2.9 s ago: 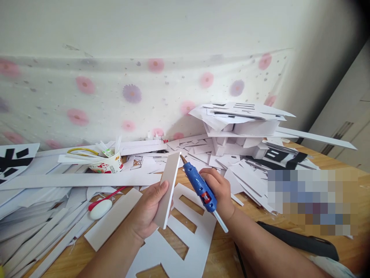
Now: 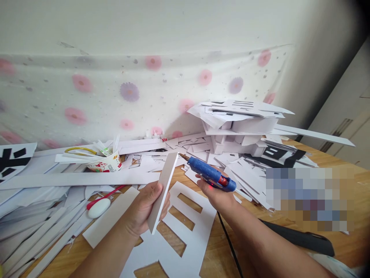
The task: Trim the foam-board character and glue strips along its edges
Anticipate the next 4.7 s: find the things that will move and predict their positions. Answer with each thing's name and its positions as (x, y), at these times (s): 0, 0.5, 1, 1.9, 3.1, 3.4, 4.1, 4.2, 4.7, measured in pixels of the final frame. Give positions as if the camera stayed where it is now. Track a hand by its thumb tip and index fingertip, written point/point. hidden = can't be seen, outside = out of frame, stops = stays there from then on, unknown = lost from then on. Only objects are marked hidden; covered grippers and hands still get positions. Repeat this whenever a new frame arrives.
short white foam-board strip: (164, 192) (163, 187) stops
blue hot glue gun: hidden (194, 169) (197, 167) (208, 171) (207, 169) (205, 169) (208, 170) stops

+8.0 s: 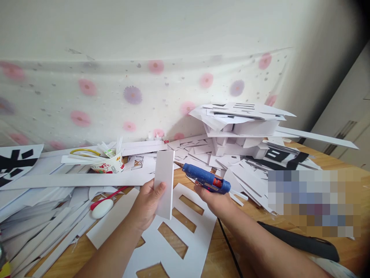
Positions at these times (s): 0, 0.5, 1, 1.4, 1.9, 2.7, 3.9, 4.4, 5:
left hand: (167, 182)/(170, 183) (165, 179)/(168, 181) (166, 181)/(169, 182) (165, 181)/(168, 182) (164, 181)/(167, 182) (166, 182)/(169, 185) (159, 180)/(158, 194) (163, 182)/(163, 195) (161, 182)/(162, 191)
right hand: (196, 186)/(199, 187) (193, 187)/(194, 188) (194, 188)/(198, 189) (195, 188)/(200, 190) (196, 189)/(200, 190) (196, 187)/(201, 190) (196, 189)/(194, 188) (197, 189)/(201, 192) (197, 191)/(208, 194)

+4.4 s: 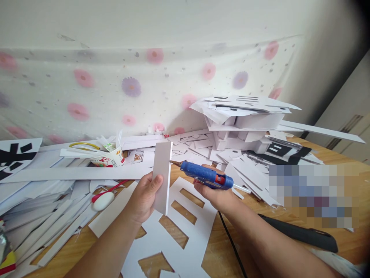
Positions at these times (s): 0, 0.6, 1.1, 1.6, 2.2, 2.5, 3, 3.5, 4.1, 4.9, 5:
short white foam-board strip: (161, 178) (159, 176) (158, 175) (155, 174) (153, 172) (153, 171) (153, 171) (150, 169) (145, 168) (139, 165) (139, 165)
blue hot glue gun: (206, 175) (204, 176) (203, 179) (201, 183) (200, 185) (200, 185) (200, 186) (199, 187) (197, 191) (196, 195) (196, 195)
left hand: (164, 175)/(163, 188) (161, 175)/(162, 185) (158, 172)/(163, 181) (155, 171)/(162, 177) (151, 169)/(158, 177) (150, 168)/(161, 173) (150, 168)/(163, 168) (148, 167)/(159, 169) (144, 164)/(152, 171) (139, 161)/(148, 167) (138, 160)/(148, 168)
right hand: (198, 182)/(202, 185) (198, 184)/(209, 187) (196, 186)/(210, 189) (196, 190)/(207, 194) (193, 193)/(199, 198) (191, 193)/(198, 198) (194, 193)/(201, 197) (194, 193)/(202, 199) (191, 196)/(199, 201) (192, 200)/(200, 204) (192, 201)/(200, 204)

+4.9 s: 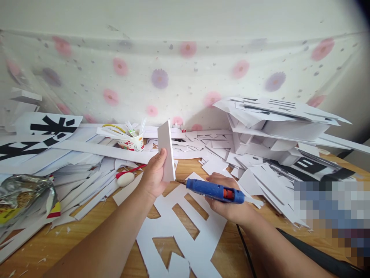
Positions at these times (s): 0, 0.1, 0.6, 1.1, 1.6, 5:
blue hot glue gun: (214, 191) (214, 191) (215, 189) (214, 188) (228, 166) (216, 166)
left hand: (167, 147)/(172, 155) (167, 147)/(171, 156) (167, 147)/(171, 157) (171, 149)/(171, 164) unknown
right hand: (209, 195)/(218, 200) (209, 196)/(218, 200) (208, 194)/(219, 199) (210, 195)/(218, 199) (216, 175)/(220, 176) (207, 173)/(210, 175)

